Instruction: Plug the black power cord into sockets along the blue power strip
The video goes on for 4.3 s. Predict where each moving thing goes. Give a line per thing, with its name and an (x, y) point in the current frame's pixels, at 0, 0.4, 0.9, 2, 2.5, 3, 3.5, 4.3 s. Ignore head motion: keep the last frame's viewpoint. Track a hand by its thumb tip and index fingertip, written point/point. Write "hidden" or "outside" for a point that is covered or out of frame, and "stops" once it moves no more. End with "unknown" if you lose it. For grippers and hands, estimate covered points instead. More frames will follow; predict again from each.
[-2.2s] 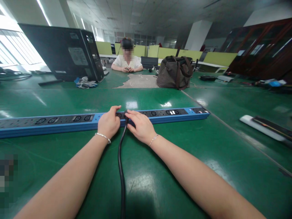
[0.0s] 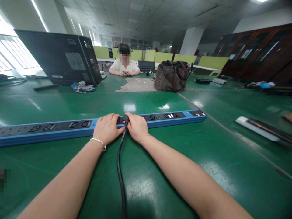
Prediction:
black power cord with plug: (119, 161) (119, 161) (120, 161) (182, 154) (180, 158) (176, 158) (169, 160) (170, 159)
right hand: (127, 120)/(125, 115) (128, 119)/(125, 116) (128, 119)/(126, 115) (163, 102)/(159, 104) (163, 109)/(159, 109) (163, 112)/(159, 110) (160, 116)/(156, 111) (158, 116)/(159, 110)

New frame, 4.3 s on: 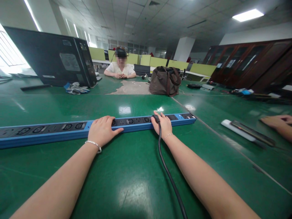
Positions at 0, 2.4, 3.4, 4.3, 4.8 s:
black power cord with plug: (162, 159) (194, 159) (194, 159) (191, 159) (196, 157)
right hand: (152, 119)/(153, 113) (174, 113)/(173, 109) (174, 113)/(173, 111) (173, 116)/(172, 113) (183, 111)/(178, 110)

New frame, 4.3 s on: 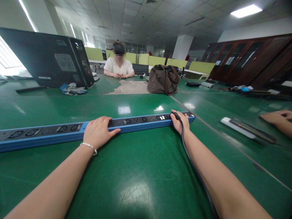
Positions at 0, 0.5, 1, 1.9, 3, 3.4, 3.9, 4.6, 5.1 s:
black power cord with plug: (190, 158) (195, 156) (198, 156) (198, 158) (196, 158) (195, 158) (191, 158) (190, 157) (176, 159)
right hand: (171, 115)/(170, 111) (182, 109)/(176, 108) (181, 110)/(179, 108) (178, 114)/(177, 111) unknown

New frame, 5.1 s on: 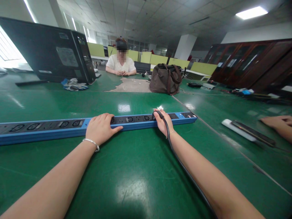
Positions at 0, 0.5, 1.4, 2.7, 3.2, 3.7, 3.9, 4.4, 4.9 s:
black power cord with plug: (177, 159) (175, 160) (172, 159) (132, 158) (130, 159) (132, 158) (127, 160) stops
right hand: (155, 113)/(153, 111) (154, 114)/(153, 112) (154, 114)/(153, 112) (117, 114)/(120, 114) (116, 115)/(120, 115) (116, 115)/(118, 114) (113, 117)/(117, 116) stops

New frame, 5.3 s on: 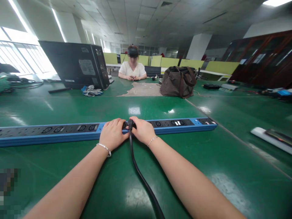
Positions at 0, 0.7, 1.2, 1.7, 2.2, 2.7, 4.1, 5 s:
black power cord with plug: (135, 165) (136, 167) (135, 169) (135, 169) (134, 168) (121, 162) (98, 177) (98, 175)
left hand: (129, 132)/(125, 124) (128, 134)/(125, 123) (130, 131)/(133, 123) (132, 129)/(133, 122) (132, 129)/(132, 122) (119, 116)/(116, 108) (103, 130)/(102, 124) (106, 129)/(103, 124)
right hand: (130, 127)/(129, 121) (132, 128)/(129, 122) (137, 139)/(137, 122) (138, 136)/(137, 122) stops

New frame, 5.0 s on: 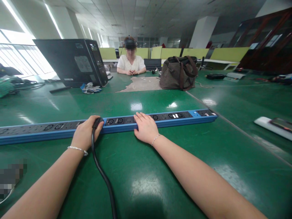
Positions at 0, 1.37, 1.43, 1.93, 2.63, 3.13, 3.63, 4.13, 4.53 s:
black power cord with plug: (98, 165) (56, 170) (56, 171) (55, 173) (55, 173) (53, 170) (87, 170) stops
left hand: (103, 123)/(100, 118) (66, 120)/(60, 114) (67, 121)/(61, 115) (70, 124)/(64, 117) (71, 127)/(66, 120) (66, 119)/(58, 113) (97, 121)/(97, 114) (100, 124)/(101, 117) (101, 125)/(99, 117)

